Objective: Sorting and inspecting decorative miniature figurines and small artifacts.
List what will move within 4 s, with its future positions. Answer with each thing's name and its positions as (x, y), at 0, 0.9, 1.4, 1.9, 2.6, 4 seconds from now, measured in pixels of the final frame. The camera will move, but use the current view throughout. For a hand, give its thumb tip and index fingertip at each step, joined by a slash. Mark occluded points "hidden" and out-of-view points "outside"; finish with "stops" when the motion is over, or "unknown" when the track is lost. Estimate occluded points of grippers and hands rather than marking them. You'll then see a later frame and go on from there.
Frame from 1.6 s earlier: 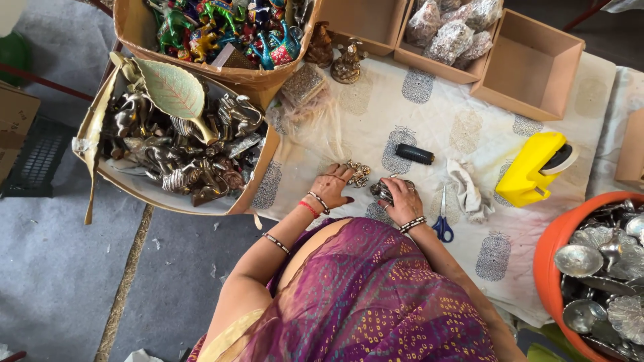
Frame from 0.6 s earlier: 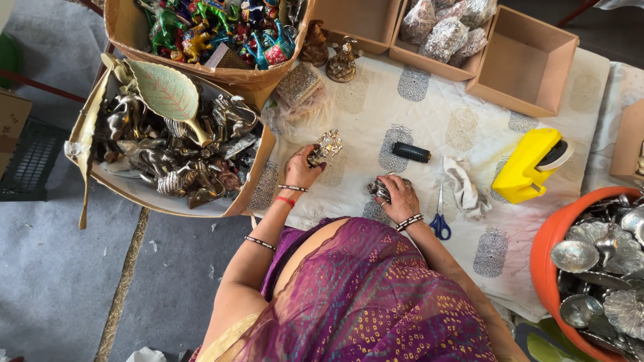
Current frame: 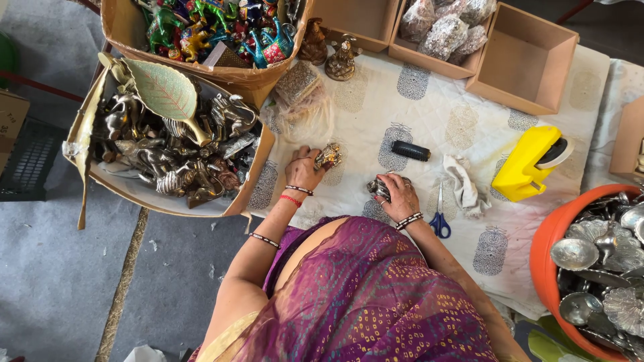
clear plastic-wrapped bundle: (299, 96) (299, 96) (299, 96) (299, 96) (299, 96) (306, 84)
left hand: (329, 166)/(319, 154) (297, 136)/(297, 131) (298, 127)/(300, 127) (292, 109)/(292, 107) (287, 111)/(275, 115) (276, 108)/(284, 112)

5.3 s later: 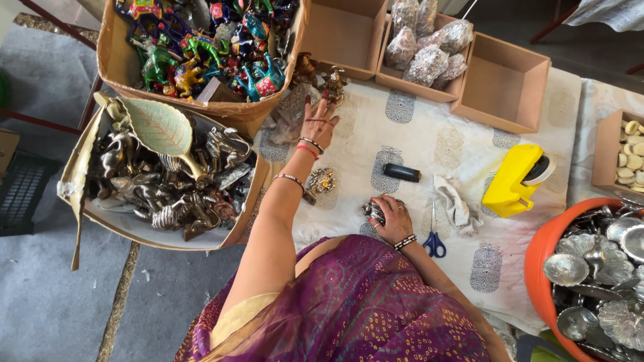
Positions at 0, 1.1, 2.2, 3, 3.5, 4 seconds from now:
ornate gold deity figurine on rectangular base: (319, 183) (325, 176) (308, 152) stops
silver animal figurine: (373, 211) (373, 208) (373, 208) (356, 192) (361, 185) (364, 99)
left hand: (329, 128)/(337, 117) (326, 186)/(323, 157) (352, 212)/(351, 194) (343, 191)/(343, 177) (338, 184)/(331, 180) (338, 185)/(331, 185)
right hand: (372, 221)/(374, 199) (370, 219)/(374, 197) (373, 220)/(373, 193) (360, 205)/(362, 179) (363, 194)/(371, 171) (359, 105)/(373, 90)

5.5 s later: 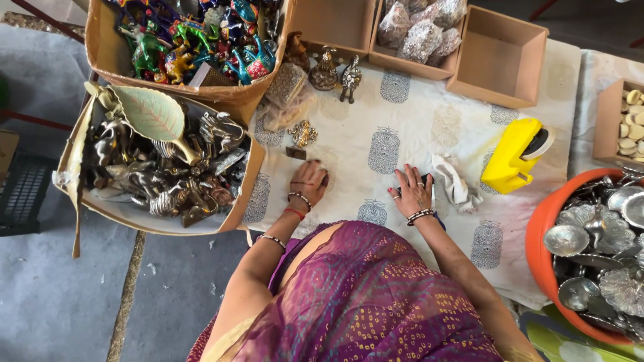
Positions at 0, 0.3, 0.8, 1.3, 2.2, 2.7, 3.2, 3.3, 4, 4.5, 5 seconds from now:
ornate gold deity figurine on rectangular base: (301, 137) (301, 137) (314, 148) (330, 149) (336, 165) stops
black brush: (423, 180) (426, 183) (430, 183) (435, 184) (415, 196) (410, 177) (410, 174) (408, 173) (376, 167) (374, 170) (382, 168)
left hand: (327, 177)/(324, 173) (313, 160)/(278, 147) (330, 170)/(309, 155) (339, 163)/(329, 160) (331, 183)/(318, 160) (330, 185)/(323, 160) (335, 186)/(323, 160) stops
right hand: (391, 190)/(398, 169) (391, 192)/(398, 171) (391, 192)/(397, 171) (390, 191)/(397, 170) (411, 207)/(402, 185) (407, 181)/(412, 174) (408, 177)/(414, 174) (407, 178)/(416, 174) (377, 168)/(384, 171) (373, 186)/(380, 174) (381, 183)/(393, 170)

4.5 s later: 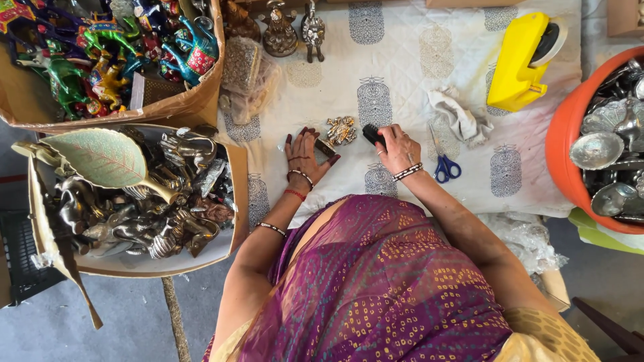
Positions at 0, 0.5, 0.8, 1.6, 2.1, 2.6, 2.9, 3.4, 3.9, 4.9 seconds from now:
black brush: (374, 136) (382, 131) (371, 123) (348, 118) (343, 126) (341, 136) (349, 125) (337, 140) (341, 137) (364, 132)
left hand: (338, 158)/(316, 135) (338, 157)/(318, 135) (337, 158)/(319, 136) (338, 158)/(316, 137) (338, 159)/(316, 136) (338, 160)/(316, 135) (339, 159)/(316, 136) (338, 160)/(316, 136) (338, 159)/(316, 135) (336, 159)/(330, 137)
right hand: (376, 147)/(380, 133) (384, 141)/(393, 124) (375, 132)/(381, 122) (352, 129)/(358, 119) (352, 137)/(361, 123) (348, 143)/(354, 131) (355, 133)/(363, 127) (346, 147)/(349, 133) (346, 150)/(348, 135) (384, 134)/(368, 127)

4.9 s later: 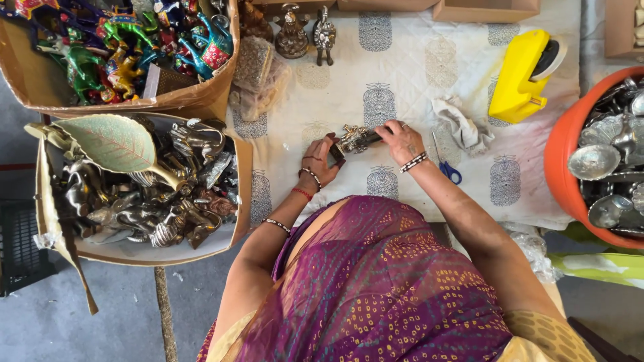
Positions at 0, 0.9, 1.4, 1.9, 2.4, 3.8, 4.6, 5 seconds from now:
ornate gold deity figurine on rectangular base: (349, 141) (348, 143) (349, 143) (367, 130) (368, 136) (363, 140) stops
black brush: (370, 136) (365, 129) (373, 122) hidden hidden (387, 118) stops
left hand: (342, 161)/(337, 139) (340, 163)/(331, 134) (341, 163)/(334, 136) (355, 158)/(345, 134) (352, 147)/(346, 134) (357, 144)/(347, 148) stops
right hand: (390, 139)/(375, 132) (380, 129)/(373, 119) (388, 124)/(381, 113) (378, 133)/(377, 123) (380, 132)/(375, 124) (378, 128)/(370, 126) stops

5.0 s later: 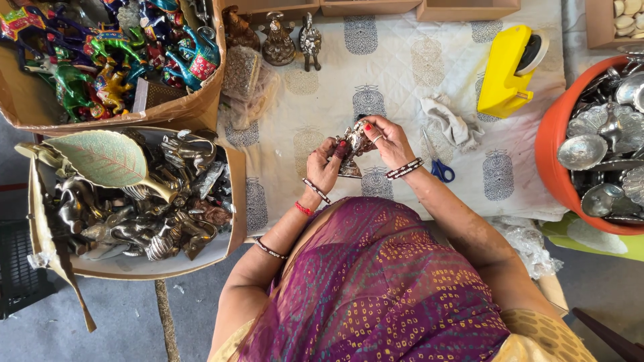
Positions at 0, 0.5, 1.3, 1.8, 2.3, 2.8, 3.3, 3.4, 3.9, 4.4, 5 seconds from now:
ornate gold deity figurine on rectangular base: (352, 145) (351, 144) (354, 145) (355, 142) (346, 141) (340, 137) (345, 144) (345, 144) (346, 144) (346, 139) (344, 145)
black brush: (362, 118) (362, 118) (362, 118) (362, 118) (362, 118) (362, 118) (369, 126) (371, 125) (361, 124) (342, 148) (359, 133)
left hand: (344, 146)/(342, 149) (342, 143)/(342, 149) (331, 134)/(340, 138) (334, 139)/(343, 136) (332, 138)/(335, 134) (339, 150)/(324, 125) (345, 168)/(329, 139) (345, 168)/(327, 141) (344, 169)/(326, 145) stops
right hand: (366, 126)/(358, 126) (369, 125)/(358, 124) (366, 131)/(360, 134) (370, 127)/(362, 131) (370, 128)/(358, 125) (356, 139)/(351, 136) (377, 136)/(377, 117) (379, 137)/(380, 117) (371, 135)/(374, 121) (355, 153)/(354, 137) (363, 141)/(372, 134)

